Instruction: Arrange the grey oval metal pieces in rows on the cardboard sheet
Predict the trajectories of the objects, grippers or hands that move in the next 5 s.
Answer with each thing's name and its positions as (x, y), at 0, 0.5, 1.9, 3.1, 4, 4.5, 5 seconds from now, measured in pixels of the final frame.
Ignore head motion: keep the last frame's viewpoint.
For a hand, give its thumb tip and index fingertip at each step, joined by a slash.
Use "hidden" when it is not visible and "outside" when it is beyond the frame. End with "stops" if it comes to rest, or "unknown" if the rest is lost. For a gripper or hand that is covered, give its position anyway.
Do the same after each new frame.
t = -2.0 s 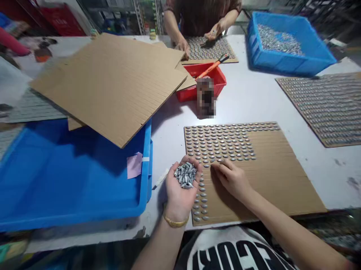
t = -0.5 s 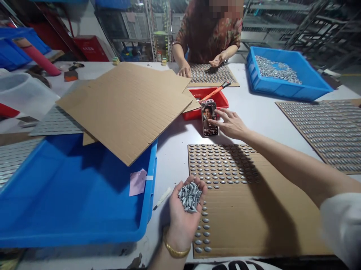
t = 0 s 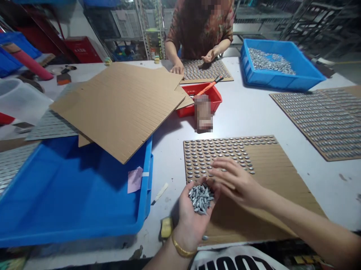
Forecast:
handful of grey oval metal pieces: (201, 198) (227, 226) (236, 226) (234, 222) stops
grey oval metal piece: hidden hidden hidden hidden (238, 200) (230, 178) (228, 177)
left hand: (196, 182)/(201, 178) (221, 206)/(227, 202) (228, 207)/(235, 204) (227, 203)/(232, 198) (232, 204)/(238, 202) stops
right hand: (219, 183)/(209, 172) (243, 224)/(236, 224) (255, 209)/(248, 208) (237, 203)/(226, 198) (248, 201)/(237, 200) (234, 182)/(231, 182) (232, 180)/(229, 181)

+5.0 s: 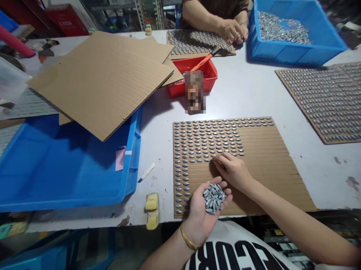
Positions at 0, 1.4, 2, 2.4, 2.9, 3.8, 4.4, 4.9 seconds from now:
grey oval metal piece: hidden hidden (228, 174) (221, 162) (220, 158) stops
grey oval metal piece: hidden hidden hidden hidden hidden (229, 178) (226, 158) (227, 158)
right hand: (217, 162)/(214, 163) (224, 185)/(215, 179) (235, 175)/(231, 177) (229, 165)/(224, 165) (226, 161)/(221, 163) (235, 183)/(235, 181) (233, 160)/(229, 161) (231, 163)/(226, 159)

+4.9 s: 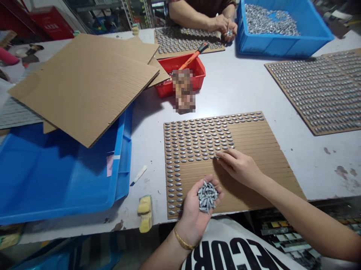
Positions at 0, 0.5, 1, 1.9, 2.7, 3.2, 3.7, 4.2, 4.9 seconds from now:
handful of grey oval metal pieces: (207, 197) (205, 195) (207, 193) (221, 193) (220, 195) (214, 196) (195, 208) (162, 204) (170, 211)
grey oval metal piece: hidden (207, 179) (226, 154) (228, 153) (228, 153) hidden hidden hidden hidden
grey oval metal piece: hidden hidden hidden (224, 171) (231, 153) (233, 155) stops
grey oval metal piece: hidden hidden hidden hidden hidden hidden (194, 192) (190, 171) (182, 166)
left hand: (204, 180)/(210, 177) (203, 181)/(208, 180) (205, 179)/(212, 177) (220, 177)/(227, 176) (219, 176)/(224, 179) (214, 181)/(219, 178) (196, 190)/(199, 189) (160, 190)/(166, 181) (170, 191)/(175, 186)
right hand: (222, 161)/(216, 157) (214, 180)/(210, 181) (233, 159)/(226, 159) (234, 173)/(229, 171) (237, 155)/(233, 156) (229, 175)/(220, 169) (198, 191)/(198, 194) (193, 174)/(191, 169) (185, 168)/(184, 170)

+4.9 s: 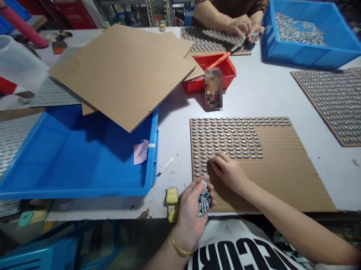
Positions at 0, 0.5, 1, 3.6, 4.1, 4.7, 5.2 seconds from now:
handful of grey oval metal pieces: (204, 201) (210, 203) (225, 202) (215, 248) (219, 254) (230, 233) (242, 221)
left hand: (205, 182)/(206, 178) (210, 183)/(213, 180) (224, 180)/(227, 184) (211, 221)/(218, 219) (217, 227)/(222, 222) (231, 214)/(232, 209) (244, 201)/(246, 201)
right hand: (214, 162)/(210, 164) (217, 165)/(211, 162) (235, 185)/(224, 183) unknown

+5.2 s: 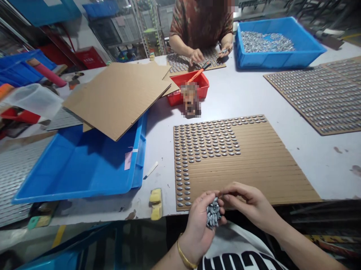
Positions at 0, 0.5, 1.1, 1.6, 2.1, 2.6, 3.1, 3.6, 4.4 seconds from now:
handful of grey oval metal pieces: (213, 213) (206, 195) (206, 195) (204, 193) (206, 194) (207, 196) (207, 193) (211, 190) (210, 191)
grey oval metal piece: hidden (209, 179) (204, 165) (204, 159) stops
grey oval metal piece: hidden hidden hidden hidden hidden hidden (211, 174) (216, 171) (210, 158)
left hand: (214, 194)/(218, 195) (206, 179)/(209, 180) (206, 180)/(208, 176) (207, 179)/(207, 177) (208, 180)/(209, 176) (211, 181)/(208, 178) (209, 177)/(206, 177) (209, 174)/(214, 174) (211, 176)/(212, 176)
right hand: (228, 198)/(223, 198) (218, 185)/(209, 181) (212, 165)/(207, 166) (210, 162)/(205, 163) (208, 161)/(208, 164) (207, 160)/(208, 164) (216, 176)/(210, 173) (221, 173)/(216, 174) (216, 160)/(212, 161)

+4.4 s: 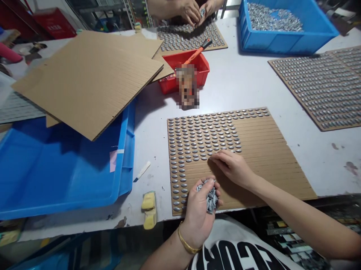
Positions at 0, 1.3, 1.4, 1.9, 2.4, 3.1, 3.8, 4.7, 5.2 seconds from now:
left hand: (212, 180)/(212, 179) (212, 182)/(213, 179) (212, 182)/(212, 179) (212, 184)/(211, 180) (213, 185)/(212, 181) (212, 185)/(213, 180) stops

